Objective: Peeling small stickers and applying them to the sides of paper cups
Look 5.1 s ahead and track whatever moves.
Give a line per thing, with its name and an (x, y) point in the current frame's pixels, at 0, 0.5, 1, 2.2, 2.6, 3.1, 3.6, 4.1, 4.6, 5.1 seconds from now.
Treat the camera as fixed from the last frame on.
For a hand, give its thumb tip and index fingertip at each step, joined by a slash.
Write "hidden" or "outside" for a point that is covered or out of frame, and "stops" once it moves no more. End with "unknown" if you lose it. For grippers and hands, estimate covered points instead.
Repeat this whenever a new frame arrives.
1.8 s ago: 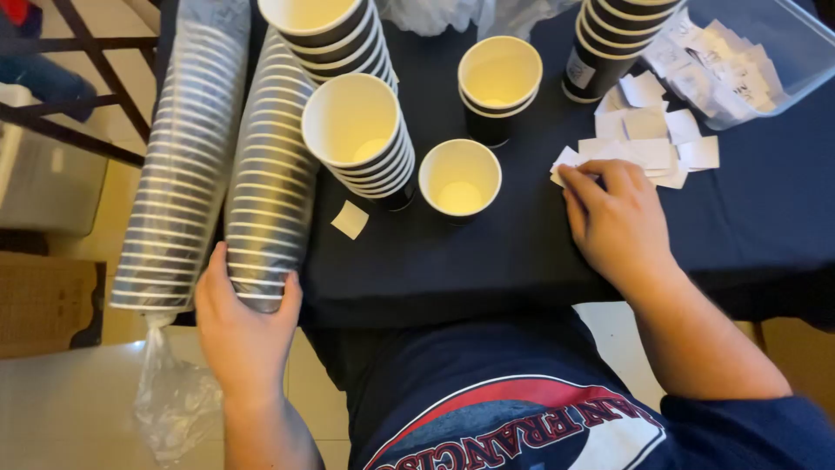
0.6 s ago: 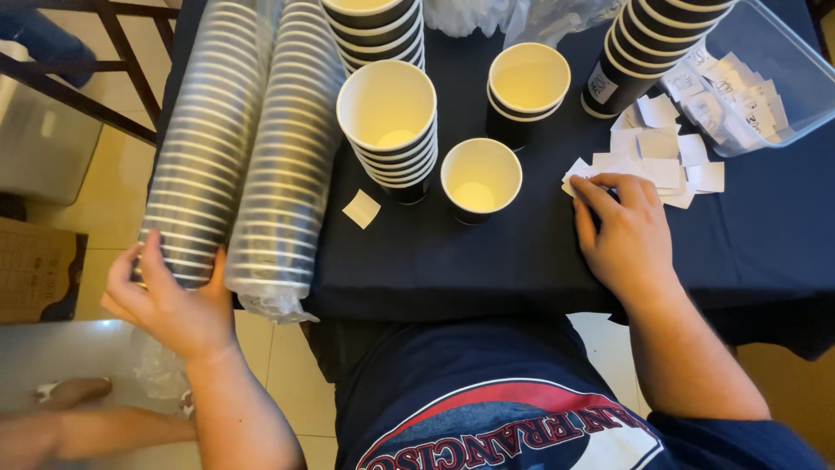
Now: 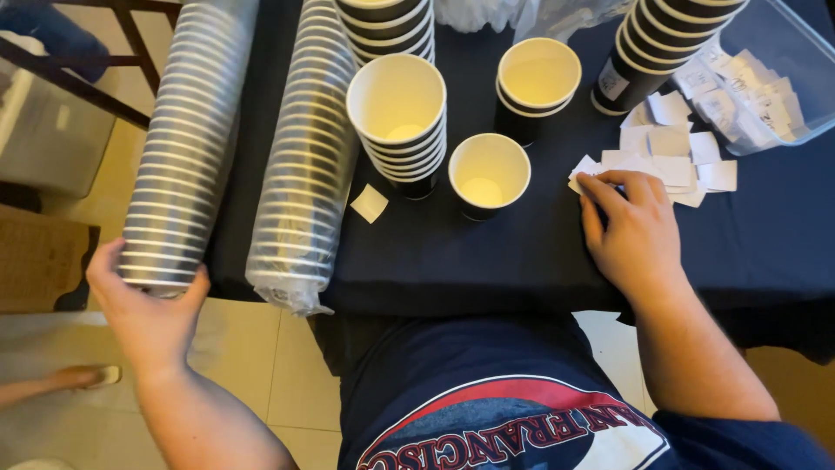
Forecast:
plastic-wrapped sleeve of paper cups with a long loose tail: (190, 144) (173, 160) (221, 143) (180, 122) (194, 125) (233, 120) stops
left hand: (195, 273)/(118, 242) (111, 284)/(133, 265) (182, 252)/(126, 231) (208, 230)/(161, 190) (204, 224)/(175, 184) (199, 289)/(113, 259) (483, 283)/(491, 268) (489, 231)/(502, 204) (487, 225)/(502, 190) (487, 224)/(500, 187)
right hand: (587, 195)/(583, 174) (587, 194)/(583, 172) (588, 195)/(584, 175) (589, 195)/(582, 175) (587, 194)/(584, 175) (635, 237)/(660, 200) (632, 243)/(668, 199) (596, 194)/(612, 158) (583, 195)/(591, 175) (600, 193)/(594, 172)

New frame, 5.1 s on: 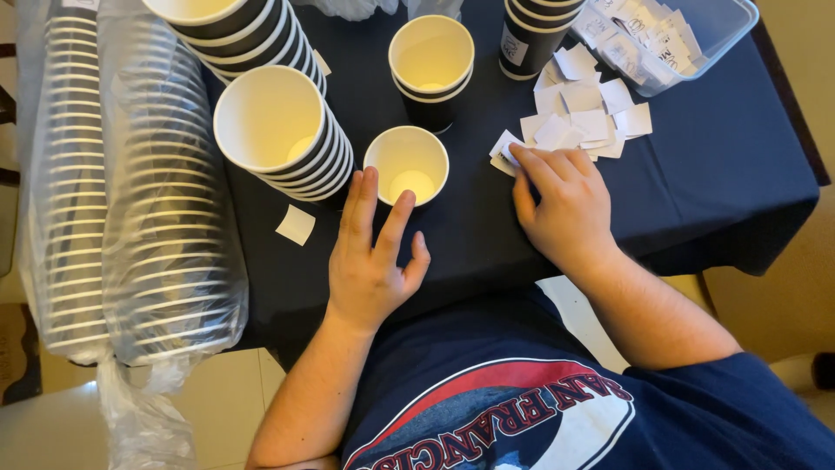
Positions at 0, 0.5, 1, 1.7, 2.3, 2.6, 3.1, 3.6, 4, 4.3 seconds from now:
small logo sticker: (510, 150) (477, 229) (431, 252) (454, 252) (435, 258) (436, 260) (436, 266) stops
left hand: (414, 227)/(413, 190) (420, 263)/(410, 267) (438, 280)/(421, 283) (449, 276)/(441, 267) (422, 244)/(419, 246) (423, 245)/(418, 249) (423, 254)/(421, 252) stops
right hand: (523, 167)/(513, 147) (491, 235)/(488, 231) (436, 257)/(437, 258) (452, 253)/(457, 253) (431, 256)/(432, 254) (433, 258)/(432, 258) (433, 263)/(433, 266) stops

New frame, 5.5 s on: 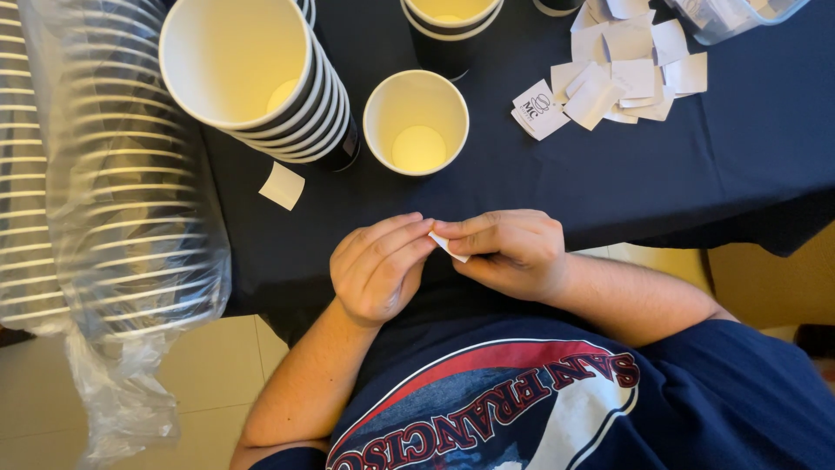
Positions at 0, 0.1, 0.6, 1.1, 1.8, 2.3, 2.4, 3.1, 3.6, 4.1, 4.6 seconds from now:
small logo sticker: (449, 248) (448, 248) (448, 253) (448, 253) (449, 254) (449, 249) (449, 249) (464, 216) (461, 218) (450, 215) (436, 218)
left hand: (435, 241)/(437, 241) (436, 237)/(436, 239) (436, 239)/(433, 239) (437, 239)/(432, 239) (439, 238)/(433, 236) (435, 232)/(429, 237) (435, 233)/(427, 236) (432, 226)/(431, 222) (436, 231)/(436, 229) stops
right hand: (446, 246)/(444, 246) (446, 246)/(444, 246) (443, 248)/(444, 251) (443, 247)/(444, 250) (442, 245)/(443, 250) (445, 244)/(446, 249) (446, 244)/(447, 246) (456, 219)/(442, 197) (455, 219)/(438, 196) (451, 223)/(455, 214) (434, 241)/(434, 221)

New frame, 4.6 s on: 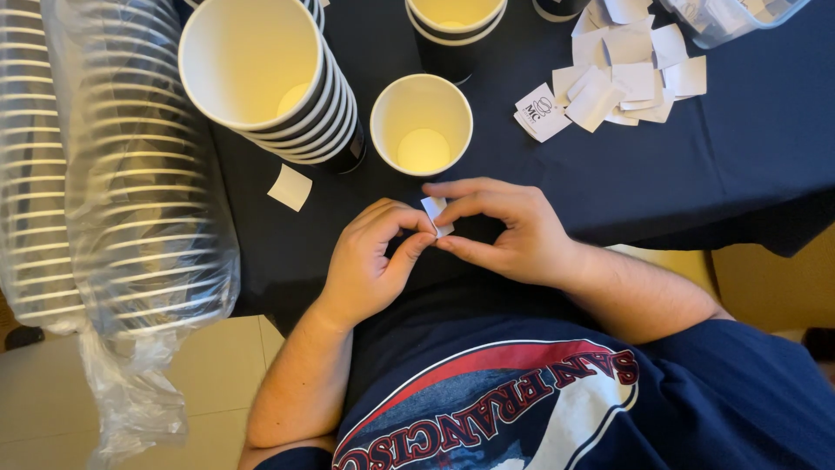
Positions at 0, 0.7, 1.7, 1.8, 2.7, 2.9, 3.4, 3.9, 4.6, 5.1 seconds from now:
small logo sticker: (437, 215) (423, 215) stops
right hand: (436, 237)/(435, 218) (437, 230)/(433, 223) (436, 228)/(429, 219) (436, 228)/(429, 221) (439, 231)/(435, 224) (443, 234)/(438, 230) (447, 225)/(440, 223) (441, 233)/(443, 231) stops

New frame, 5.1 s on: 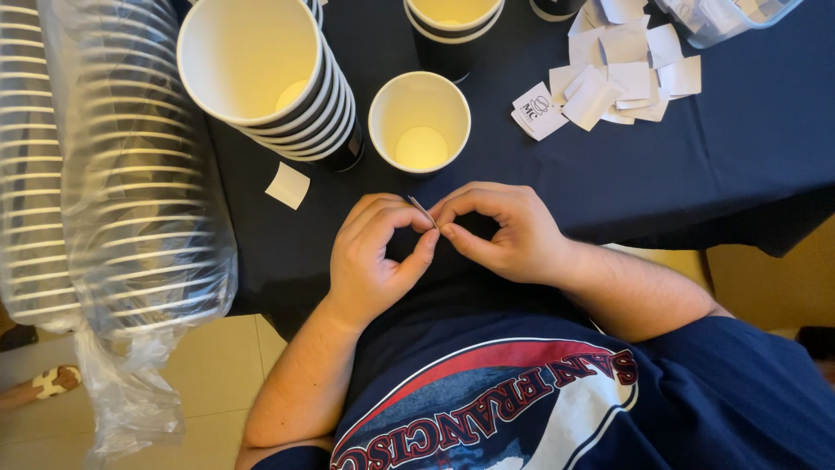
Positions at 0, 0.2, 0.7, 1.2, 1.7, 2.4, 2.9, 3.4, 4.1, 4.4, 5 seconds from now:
small logo sticker: (424, 211) (425, 213) (426, 214) (431, 223) (443, 227) (438, 231) (438, 229) (439, 232) stops
right hand: (439, 224)/(441, 229) (438, 226)/(440, 228) (439, 226)/(443, 228) (447, 231)/(445, 217) (447, 221)/(440, 212) (444, 222)/(433, 215) (443, 221)/(434, 212) (443, 220)/(434, 213) stops

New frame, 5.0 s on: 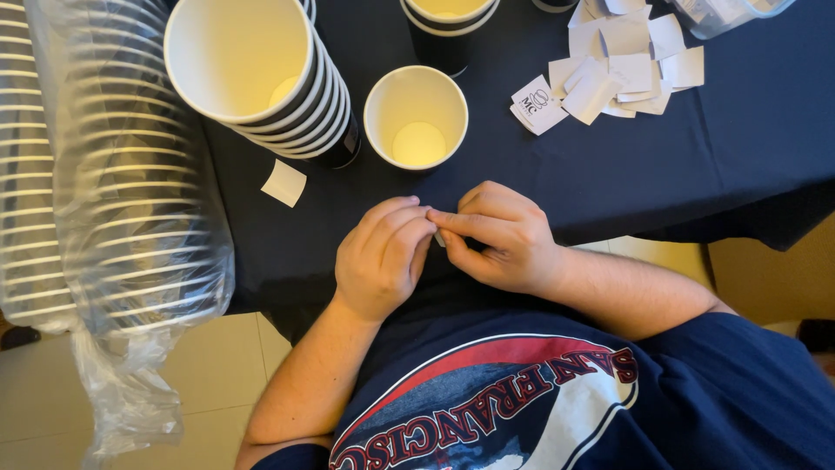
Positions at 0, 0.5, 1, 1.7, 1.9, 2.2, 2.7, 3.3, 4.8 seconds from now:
small logo sticker: (438, 236) (445, 242) (431, 251) (481, 194) (551, 117) (542, 142) (494, 190) (496, 225) (514, 252)
white sticker backing paper: hidden hidden (429, 258) (431, 226) (435, 209) (432, 220) (432, 220) hidden hidden
black paper cup with white interior: (415, 119) (415, 119) (415, 119) (415, 119) (415, 119) (415, 119) (450, 139) (420, 186) (410, 231)
left hand: (436, 212)/(434, 217) (437, 221)/(431, 228) (434, 237)/(424, 230) (395, 219)/(396, 225) (408, 214)/(404, 214) (398, 203)/(392, 192) (457, 205)/(393, 126) (375, 186)/(415, 146) (423, 315)/(427, 188)
right hand: (442, 224)/(433, 218) (456, 237)/(432, 226) (435, 236)/(433, 222) (511, 180)/(512, 180) (562, 149)/(571, 143) (541, 158)/(565, 153) (515, 175)/(499, 174) (497, 220)/(489, 208) (514, 243)/(508, 240)

